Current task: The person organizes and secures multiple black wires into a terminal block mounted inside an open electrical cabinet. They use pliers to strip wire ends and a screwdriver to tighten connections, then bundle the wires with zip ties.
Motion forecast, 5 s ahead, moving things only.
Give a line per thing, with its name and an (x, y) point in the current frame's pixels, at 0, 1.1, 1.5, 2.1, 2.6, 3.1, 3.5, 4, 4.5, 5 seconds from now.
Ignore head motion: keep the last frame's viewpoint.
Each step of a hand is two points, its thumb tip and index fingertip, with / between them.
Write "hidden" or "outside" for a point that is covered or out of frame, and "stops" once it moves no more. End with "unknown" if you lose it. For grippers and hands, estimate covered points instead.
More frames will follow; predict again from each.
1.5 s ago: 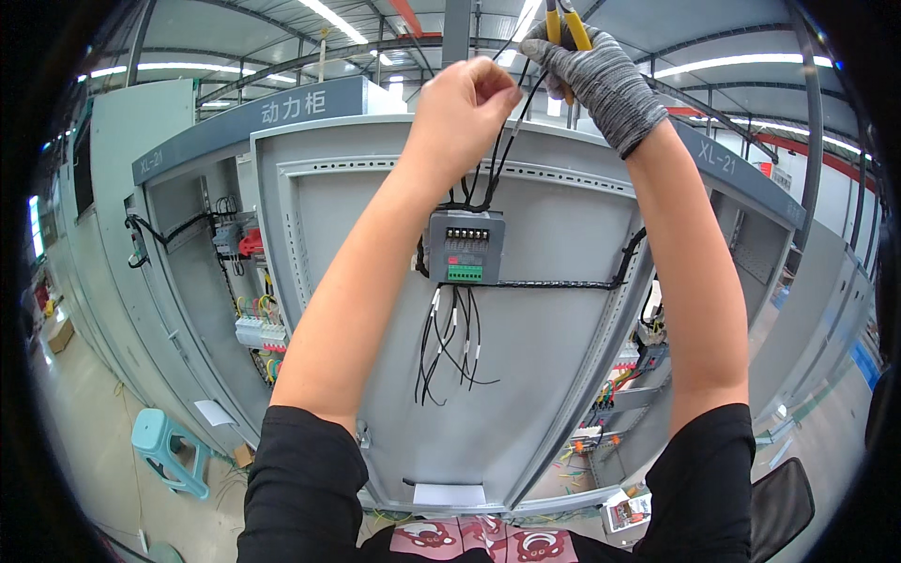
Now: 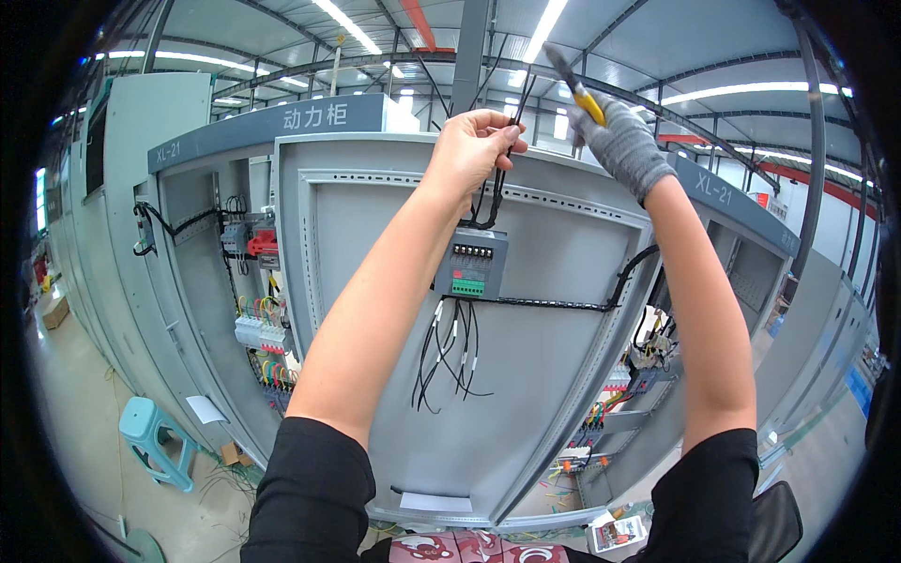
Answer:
yellow-handled wire stripping pliers: (580, 93) (577, 142) (573, 142) (573, 146) (582, 140) (575, 142) (574, 141) (583, 139) (540, 425) (486, 502)
left hand: (524, 127)/(524, 129) (524, 126)/(522, 128) (519, 125)/(520, 126) (523, 125)/(523, 127) (521, 124)/(522, 125) (524, 125)/(524, 127) (529, 127)/(527, 131) (531, 124)/(530, 127) (480, 131)/(490, 113) (494, 127)/(499, 126)
right hand: (567, 113)/(574, 112) (596, 159)/(588, 143) (589, 156)/(587, 141) (568, 162)/(577, 149) (582, 153)/(597, 150) (592, 159)/(593, 149) (586, 152)/(589, 142) (570, 147)/(584, 150) (514, 461)/(533, 430) (475, 522)/(491, 498)

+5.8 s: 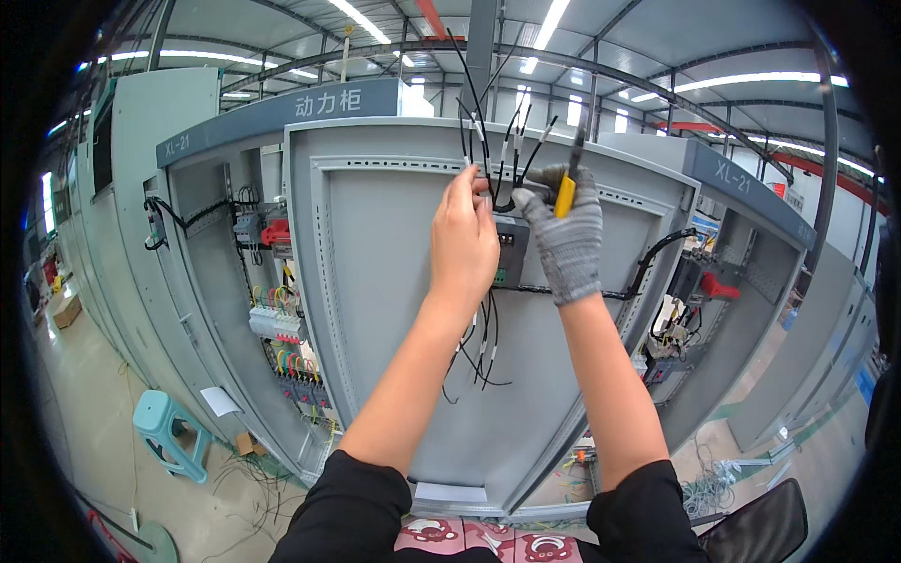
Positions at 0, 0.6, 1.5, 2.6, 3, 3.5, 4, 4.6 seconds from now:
yellow-handled wire stripping pliers: (570, 176) (549, 123) (551, 105) (563, 117) (563, 94) (550, 107) (550, 98) (556, 108)
left hand: (483, 200)/(477, 171) (498, 147)/(487, 124) (497, 123)/(498, 124) (530, 114)/(526, 104) (532, 140)/(530, 104) (503, 135)/(493, 126) (503, 140)/(499, 136) (514, 134)/(519, 125)
right hand: (521, 191)/(542, 177) (515, 138)/(530, 136) (502, 125)/(523, 116) (518, 140)/(540, 127) (524, 114)/(541, 104) (515, 134)/(536, 118) (519, 123)/(536, 109) (520, 130)/(534, 118)

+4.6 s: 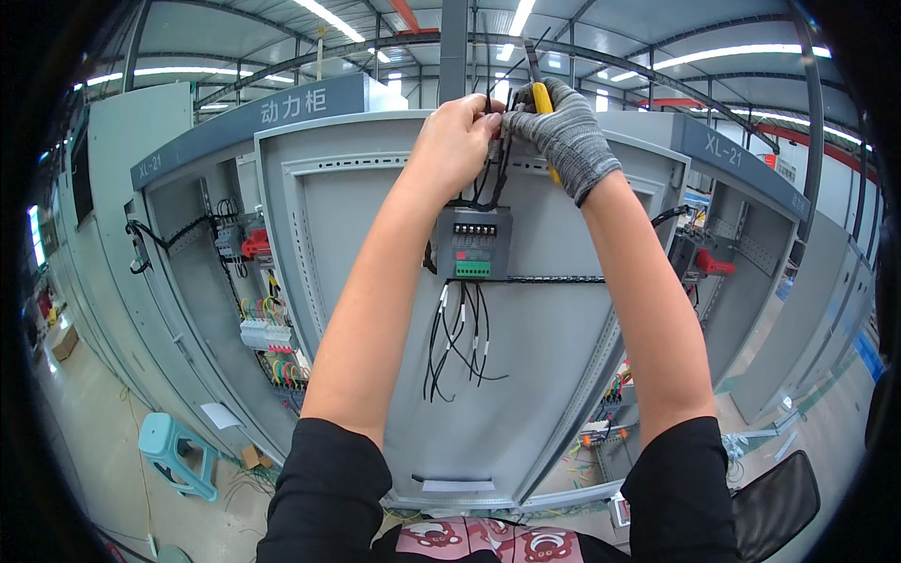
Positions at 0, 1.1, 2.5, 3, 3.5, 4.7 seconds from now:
yellow-handled wire stripping pliers: (539, 89) (522, 72) (569, 88) (567, 85) (576, 98) (566, 80)
left hand: (496, 119)/(500, 109) (492, 110)/(496, 109) (495, 96)/(505, 95) (500, 97)/(510, 97) (499, 98)/(512, 97) (493, 97)/(514, 99)
right hand: (502, 114)/(516, 101) (493, 95)/(498, 93) (579, 94)/(571, 75) (584, 87)/(569, 66) (573, 108)/(568, 86) (580, 83)/(575, 67)

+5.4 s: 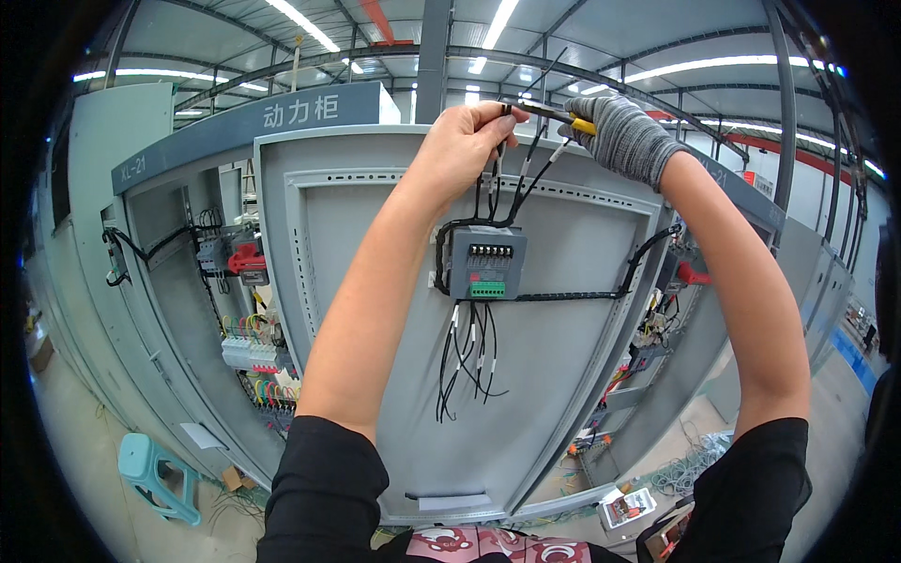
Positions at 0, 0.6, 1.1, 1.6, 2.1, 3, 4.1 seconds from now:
yellow-handled wire stripping pliers: (570, 121) (568, 185) (544, 155) (545, 152) (627, 133) (519, 70) (518, 63)
left hand: (517, 122)/(530, 120) (495, 130)/(499, 111) (484, 142)/(483, 145) (486, 164)/(478, 163) (499, 125)/(491, 130) (496, 126)/(493, 125) (494, 115)/(491, 112)
right hand: (565, 132)/(572, 117) (511, 204)/(542, 174) (497, 168)/(510, 167) (501, 167)/(510, 167) (588, 119)/(583, 119) (495, 111)/(498, 96) (494, 105)/(495, 89)

